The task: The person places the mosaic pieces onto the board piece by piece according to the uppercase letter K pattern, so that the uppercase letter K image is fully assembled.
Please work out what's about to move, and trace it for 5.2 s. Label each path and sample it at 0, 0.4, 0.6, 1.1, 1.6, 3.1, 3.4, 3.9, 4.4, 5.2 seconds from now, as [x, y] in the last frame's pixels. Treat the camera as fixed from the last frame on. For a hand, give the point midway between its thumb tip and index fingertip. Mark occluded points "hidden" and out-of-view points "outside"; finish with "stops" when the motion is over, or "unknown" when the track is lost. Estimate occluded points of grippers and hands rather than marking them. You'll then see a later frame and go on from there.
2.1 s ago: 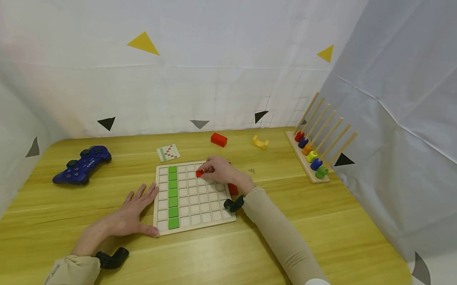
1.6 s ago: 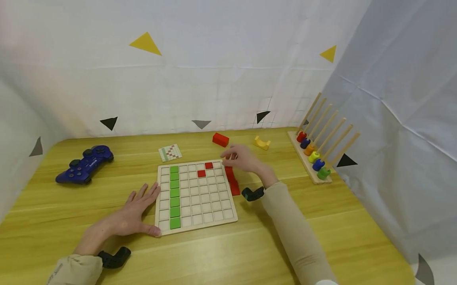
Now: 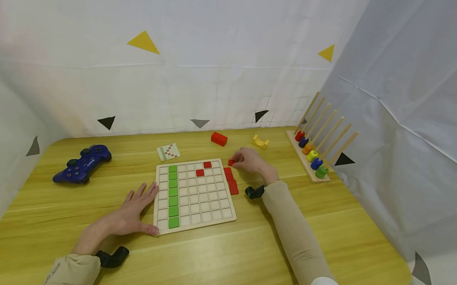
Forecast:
red square mosaic tile: [231, 162] [231, 160] [229, 158] [210, 159] [193, 171] [192, 181] stops
right hand: [237, 163] [237, 161] [234, 159] [216, 162] [199, 173] [198, 182] [198, 182] [207, 173] [233, 166] [233, 170]

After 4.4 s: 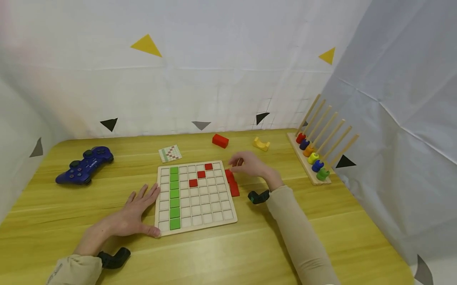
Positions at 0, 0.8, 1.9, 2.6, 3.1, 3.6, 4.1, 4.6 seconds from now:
red square mosaic tile: [228, 173] [229, 172] [231, 170] [230, 167] [206, 173] [184, 187] [184, 193] [184, 192]
right hand: [234, 168] [234, 171] [236, 172] [236, 167] [212, 175] [191, 189] [190, 194] [191, 195]

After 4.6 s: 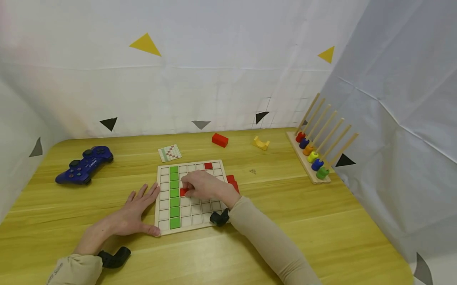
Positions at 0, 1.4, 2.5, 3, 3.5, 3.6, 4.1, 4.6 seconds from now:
red square mosaic tile: [231, 178] hidden [231, 177] [233, 175] [234, 175] [233, 175] [233, 168] [211, 178]
right hand: [191, 194] [220, 176] [235, 178] [239, 177] [239, 177] [239, 175] [238, 171] [218, 180]

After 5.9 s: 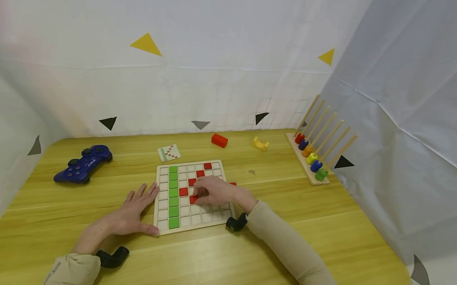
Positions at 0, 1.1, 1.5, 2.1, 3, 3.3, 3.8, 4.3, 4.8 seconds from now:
red square mosaic tile: [233, 184] [233, 184] [233, 184] [233, 184] [233, 186] [234, 183] [235, 183] [235, 183] [222, 184]
right hand: [200, 202] [200, 201] [209, 194] [239, 183] [238, 186] [240, 185] [240, 185] [241, 184] [228, 187]

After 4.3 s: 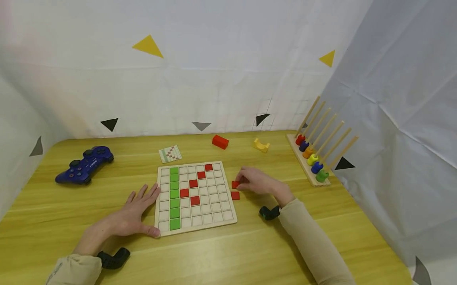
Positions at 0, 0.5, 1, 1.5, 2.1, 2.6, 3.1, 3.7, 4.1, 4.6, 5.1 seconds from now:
red square mosaic tile: [236, 184] [223, 185] [208, 208] stops
right hand: [242, 185] [229, 188] [215, 209] [213, 210] [212, 210] [212, 209] [236, 194] [240, 197] stops

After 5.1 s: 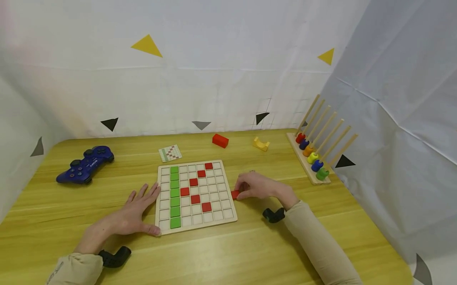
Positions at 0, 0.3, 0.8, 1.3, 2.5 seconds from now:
red square mosaic tile: [236, 194] [232, 196] [229, 198] [219, 214] [218, 215]
right hand: [241, 196] [239, 197] [235, 200] [227, 215] [224, 219]

